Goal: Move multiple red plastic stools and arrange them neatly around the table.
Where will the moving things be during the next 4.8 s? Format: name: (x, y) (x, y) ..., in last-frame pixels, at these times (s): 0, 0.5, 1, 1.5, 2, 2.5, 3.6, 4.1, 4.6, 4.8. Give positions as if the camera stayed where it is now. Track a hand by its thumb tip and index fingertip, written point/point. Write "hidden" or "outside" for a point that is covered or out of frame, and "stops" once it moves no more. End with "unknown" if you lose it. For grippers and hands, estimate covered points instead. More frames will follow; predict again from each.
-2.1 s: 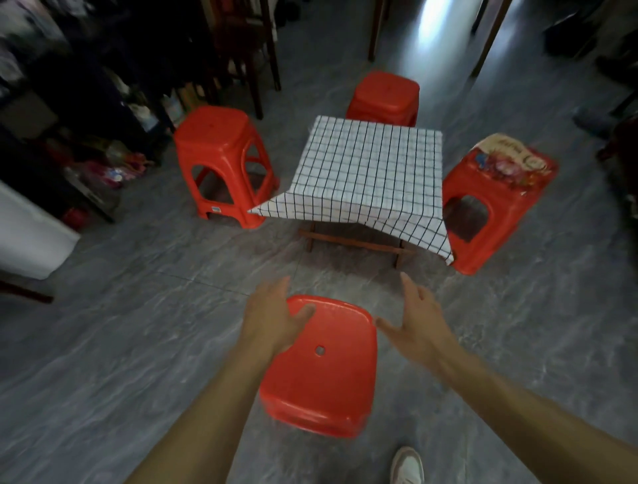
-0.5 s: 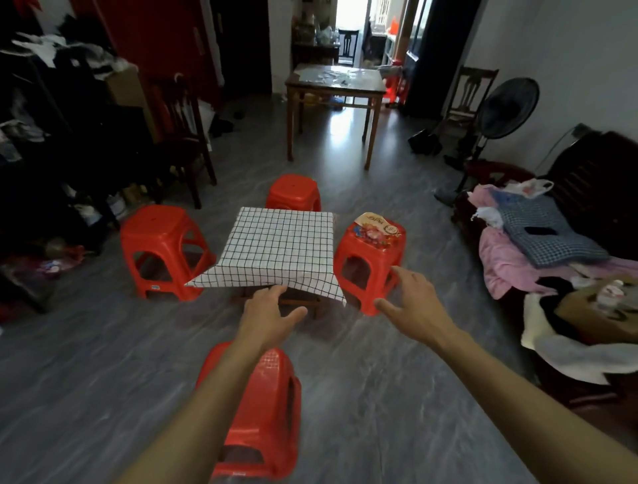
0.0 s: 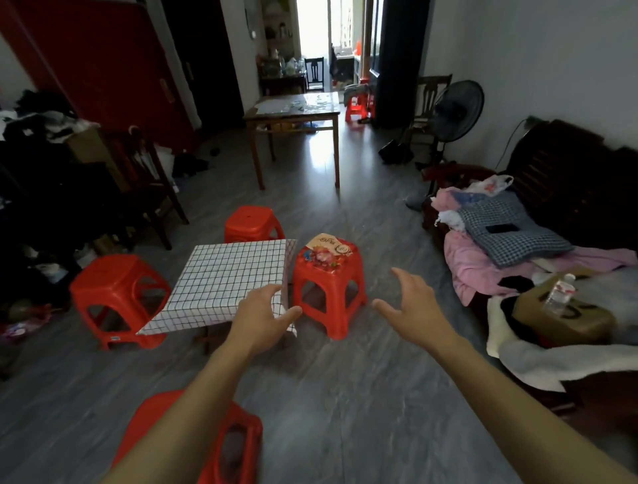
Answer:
left hand: (299, 307)/(279, 284) (370, 255)/(352, 241) (398, 202)/(384, 193) (408, 163)/(395, 157) (384, 148)/(371, 146) (350, 142)/(339, 143) (293, 141)/(285, 147) (304, 177)/(302, 185) (322, 199)/(326, 209) (329, 215)/(333, 224)
right hand: (375, 303)/(395, 272) (418, 253)/(438, 230) (449, 185)/(466, 185) (449, 153)/(458, 150) (411, 130)/(416, 123) (371, 123)/(372, 121) (299, 123)/(288, 119) (283, 161)/(269, 165) (300, 193)/(287, 202) (305, 209)/(293, 217)

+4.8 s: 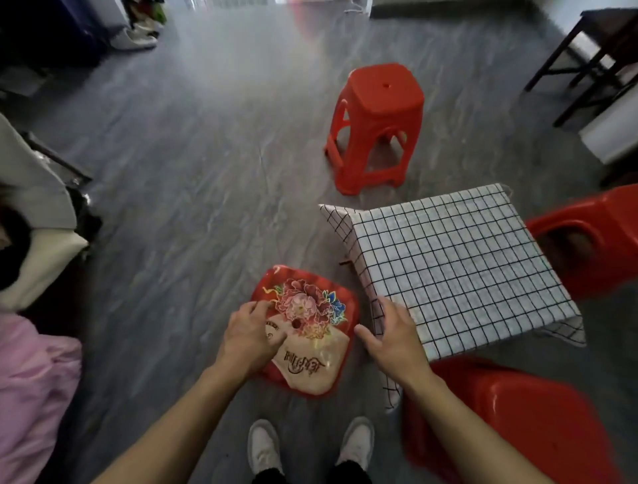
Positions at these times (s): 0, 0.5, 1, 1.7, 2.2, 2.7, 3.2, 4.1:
red plastic stool with floral seat: (304, 330) (294, 330) (296, 328) (288, 309) (288, 307) (285, 304) (283, 305) (259, 317)
left hand: (285, 333)/(271, 306) (278, 338)/(271, 304) (276, 341)/(268, 293) (274, 322)/(255, 286) (278, 306)/(261, 268) (270, 311)/(244, 277) (265, 323)/(240, 289) (241, 325)/(214, 302)
right hand: (354, 327)/(380, 298) (309, 344)/(343, 314) (304, 349)/(354, 316) (305, 321)/(339, 288) (309, 334)/(343, 306) (313, 312)/(339, 282) (301, 312)/(328, 276) (278, 329)/(309, 289)

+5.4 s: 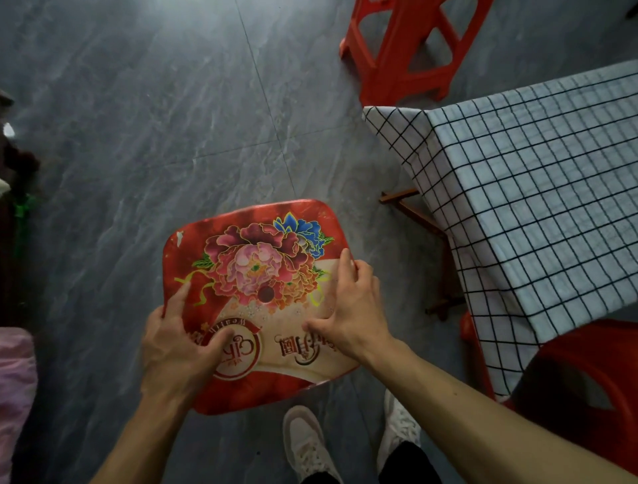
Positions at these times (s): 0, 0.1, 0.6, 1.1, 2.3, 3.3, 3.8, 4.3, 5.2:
red plastic stool with floral seat: (262, 302) (261, 304) (260, 308) (262, 305) (251, 297) (502, 390) stops
left hand: (232, 330)/(187, 278) (234, 333)/(186, 284) (232, 345)/(186, 289) (235, 341)/(185, 289) (221, 326)/(172, 278) unknown
right hand: (299, 323)/(347, 244) (300, 322)/(344, 243) (296, 328)/(340, 248) (296, 324)/(339, 243) (286, 309)/(334, 236) unknown

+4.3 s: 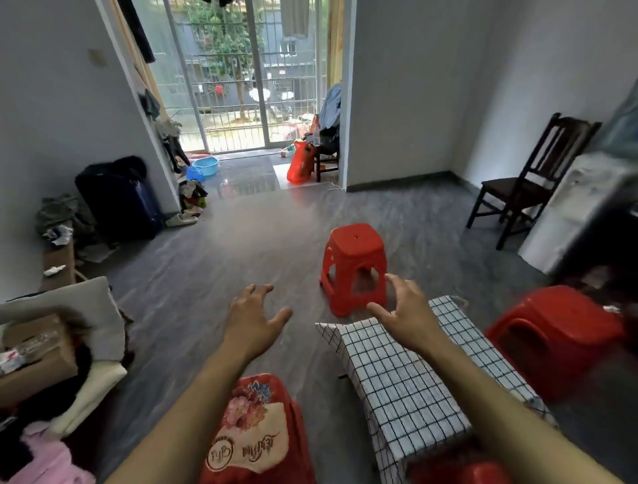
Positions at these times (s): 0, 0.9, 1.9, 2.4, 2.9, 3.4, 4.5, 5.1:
plain red plastic stool: (464, 471) (464, 471) (464, 471) (464, 471) (464, 471) outside stops
left hand: (290, 308)/(270, 286) outside outside outside outside outside outside outside
right hand: (367, 304)/(386, 273) outside outside outside outside outside outside outside

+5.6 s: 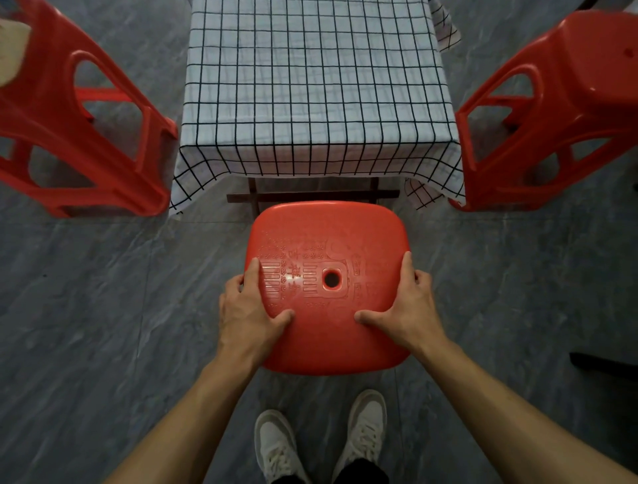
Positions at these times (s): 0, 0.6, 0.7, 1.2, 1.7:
plain red plastic stool: (330, 285) (331, 325) (332, 332) (335, 383) (336, 384)
left hand: (293, 310)/(249, 255) (296, 364)/(265, 306) (298, 374)/(266, 316) (297, 440)/(265, 376) (294, 448)/(262, 383)
right hand: (352, 316)/(411, 248) (359, 366)/(418, 294) (362, 374)/(420, 301) (366, 439)/(429, 360) (369, 443)/(427, 366)

